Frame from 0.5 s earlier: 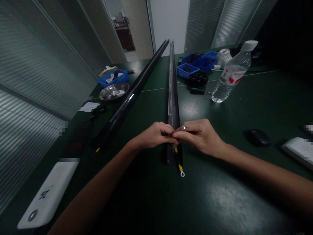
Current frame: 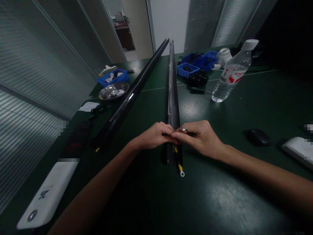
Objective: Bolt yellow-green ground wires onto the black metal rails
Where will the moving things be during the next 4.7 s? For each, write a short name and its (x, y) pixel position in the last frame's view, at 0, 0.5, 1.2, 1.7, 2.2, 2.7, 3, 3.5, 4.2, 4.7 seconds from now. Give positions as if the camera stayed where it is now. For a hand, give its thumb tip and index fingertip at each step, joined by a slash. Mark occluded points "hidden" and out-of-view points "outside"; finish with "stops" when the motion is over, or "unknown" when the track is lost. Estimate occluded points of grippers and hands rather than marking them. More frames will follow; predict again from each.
yellow-green ground wire: (179, 161) (179, 160) (179, 160) (179, 161) (179, 160) (173, 160) (175, 161) (177, 161) (178, 158) (171, 154)
long black metal rail: (173, 104) (173, 104) (173, 103) (173, 104) (173, 103) (173, 104) (173, 104) (173, 103) (171, 99) (170, 94)
right hand: (174, 137)/(178, 143) (174, 137)/(177, 144) (175, 136)/(177, 138) (175, 137)/(181, 139) (174, 138)/(180, 141) (174, 138)/(180, 141) (175, 139)/(180, 142) (176, 142)/(178, 143) (179, 137)/(175, 138) (181, 135)/(180, 138)

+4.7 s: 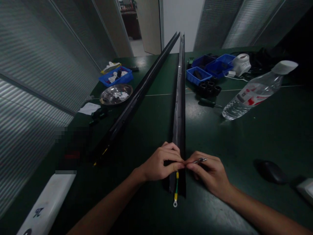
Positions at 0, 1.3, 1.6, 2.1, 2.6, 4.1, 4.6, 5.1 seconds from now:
small silver wrench: (198, 161) (197, 169) (194, 171) (196, 169) (193, 168) (192, 170) (195, 165) (194, 168)
left hand: (185, 167)/(185, 171) (176, 164)/(185, 170) (178, 170)/(183, 173) (178, 169)/(183, 172) (178, 171)/(185, 168) (175, 165)/(182, 169) stops
right hand: (189, 166)/(187, 169) (189, 168)/(187, 172) (186, 170)/(182, 171) (186, 169)/(183, 172) (185, 170)/(182, 173) (184, 171)/(181, 175) (186, 166)/(182, 170) (186, 168)/(183, 170)

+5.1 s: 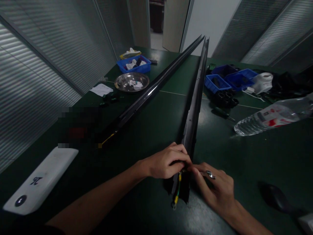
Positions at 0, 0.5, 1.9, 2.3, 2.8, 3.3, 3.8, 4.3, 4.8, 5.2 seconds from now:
small silver wrench: (204, 174) (201, 175) (202, 174) (201, 177) (207, 171) (203, 173) (200, 178) (205, 171) (201, 173) (201, 181)
right hand: (194, 171)/(191, 173) (192, 173)/(189, 175) (194, 172)/(190, 174) (191, 176)/(186, 177) (197, 173)/(190, 174) (194, 174)/(189, 175) (191, 178)/(185, 181) (196, 173)/(190, 174) (193, 174)/(187, 176) (192, 179)/(186, 184)

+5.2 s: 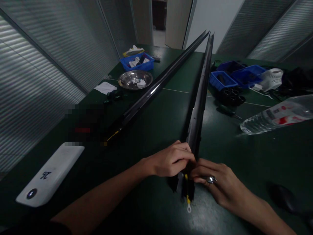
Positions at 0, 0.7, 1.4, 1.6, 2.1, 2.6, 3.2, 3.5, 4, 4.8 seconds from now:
small silver wrench: (206, 179) (209, 167) (208, 174) (212, 176) (212, 174) (210, 172) (210, 173) (206, 169) (210, 182) (218, 187)
right hand: (197, 176)/(191, 181) (200, 169)/(196, 173) (197, 174)/(192, 175) (201, 173)/(195, 174) (202, 174)/(195, 174) (201, 172)/(195, 172) (200, 172)/(195, 172) (197, 171)/(192, 171) (200, 179)/(194, 178) (206, 182)/(198, 180)

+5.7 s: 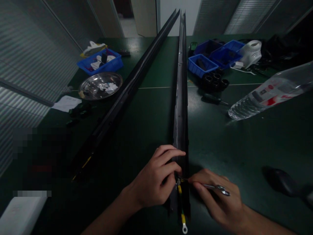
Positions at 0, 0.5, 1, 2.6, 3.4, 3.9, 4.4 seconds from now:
small silver wrench: (209, 187) (220, 182) (229, 176) (222, 171) (218, 171) (217, 172) (219, 174)
yellow-green ground wire: (181, 204) (182, 205) (182, 204) hidden (182, 180) (181, 191) (180, 202)
left hand: (171, 172)/(183, 178) (172, 173)/(184, 175) outside/(180, 230) unknown
right hand: (198, 185)/(191, 187) (215, 181)/(207, 184) (226, 175)/(219, 177) (221, 169)/(211, 176) (217, 166)/(208, 175) (217, 168)/(208, 176) (219, 169)/(209, 177)

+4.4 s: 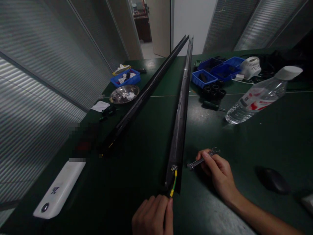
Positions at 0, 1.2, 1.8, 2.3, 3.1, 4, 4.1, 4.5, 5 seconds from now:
small silver wrench: (203, 159) (203, 159) (203, 159) (203, 159) (202, 159) (204, 159) (206, 161) (197, 166) (200, 180)
yellow-green ground wire: (174, 183) (176, 174) (179, 175) stops
long black metal rail: (181, 112) (181, 112) (181, 112) (181, 112) (181, 112) (181, 112) (181, 112) (180, 115) (188, 111)
left hand: (166, 200)/(169, 209) (173, 187)/(175, 173) (171, 171)/(174, 165) (170, 168)/(172, 163) (170, 163)/(172, 159) (174, 153)/(176, 147) (172, 155)/(174, 144) (167, 181)/(172, 159) (183, 191)/(184, 163)
right hand: (203, 153)/(197, 162) (201, 153)/(196, 162) (201, 153)/(196, 162) (201, 153)/(195, 162) (202, 153)/(196, 162) (203, 153)/(197, 163) (205, 153)/(202, 166) (190, 166)/(193, 180) (193, 182)/(195, 190)

